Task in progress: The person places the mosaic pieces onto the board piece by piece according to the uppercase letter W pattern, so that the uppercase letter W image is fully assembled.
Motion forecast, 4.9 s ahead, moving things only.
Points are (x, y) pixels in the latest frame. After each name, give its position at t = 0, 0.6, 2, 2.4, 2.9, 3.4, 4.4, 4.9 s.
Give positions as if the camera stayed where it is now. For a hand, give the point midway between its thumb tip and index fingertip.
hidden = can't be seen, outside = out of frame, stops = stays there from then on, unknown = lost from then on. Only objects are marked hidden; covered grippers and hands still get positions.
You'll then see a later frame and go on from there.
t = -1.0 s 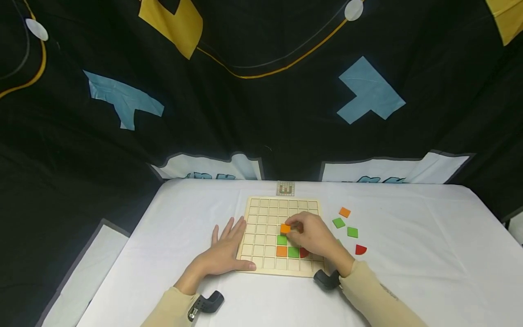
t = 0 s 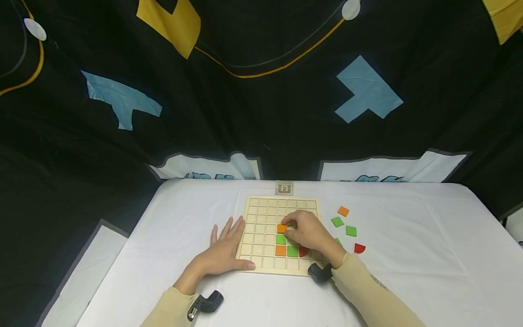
right hand: (278, 227) (277, 228) (309, 225) (326, 226) (331, 234) (329, 240) stops

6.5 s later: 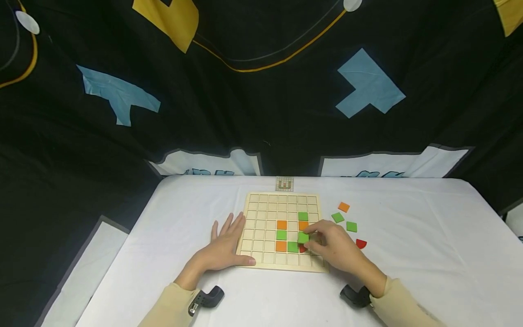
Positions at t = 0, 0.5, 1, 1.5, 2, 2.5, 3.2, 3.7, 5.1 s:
green square tile: (303, 238) (290, 240) (280, 242) (275, 242) (272, 243) (269, 245) stops
right hand: (297, 238) (284, 241) (275, 243) (269, 242) (267, 242) (264, 245) (263, 245) (273, 240) (337, 238)

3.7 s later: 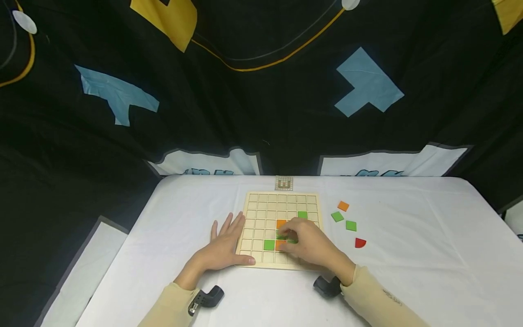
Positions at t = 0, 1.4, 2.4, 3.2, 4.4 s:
red quarter-circle tile: (360, 243) (360, 243) (360, 243) (358, 241) (333, 239)
right hand: (272, 240) (337, 237) (348, 242) (347, 241) (322, 238)

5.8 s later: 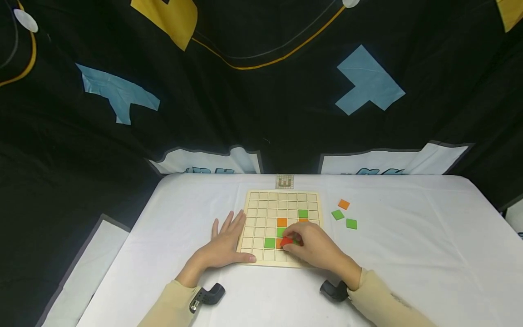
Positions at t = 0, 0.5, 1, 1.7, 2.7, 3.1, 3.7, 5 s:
red quarter-circle tile: (286, 242) (276, 240) (265, 238) (257, 240) stops
right hand: (277, 242) (266, 240) (257, 239) (251, 242) (252, 242) (253, 241) (255, 238) (324, 218)

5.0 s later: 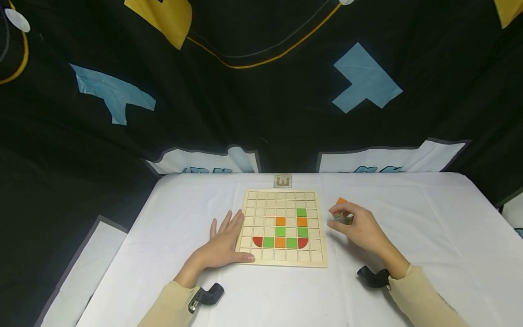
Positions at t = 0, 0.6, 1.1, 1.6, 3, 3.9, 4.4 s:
green square tile: (348, 221) (348, 221) (348, 221) (350, 221) (346, 220) (318, 220) (298, 223)
right hand: (322, 217) (341, 217) (342, 219) (344, 221) (340, 219) (311, 221) (293, 224)

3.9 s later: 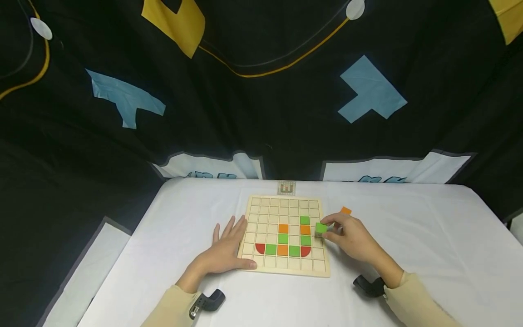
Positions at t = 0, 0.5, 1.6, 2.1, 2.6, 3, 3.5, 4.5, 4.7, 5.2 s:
green square tile: (321, 228) (302, 230) (276, 236) (264, 237) stops
right hand: (315, 228) (297, 231) (269, 236) (259, 237) (255, 235) (254, 236) (255, 237) (271, 227) (281, 224) (310, 220)

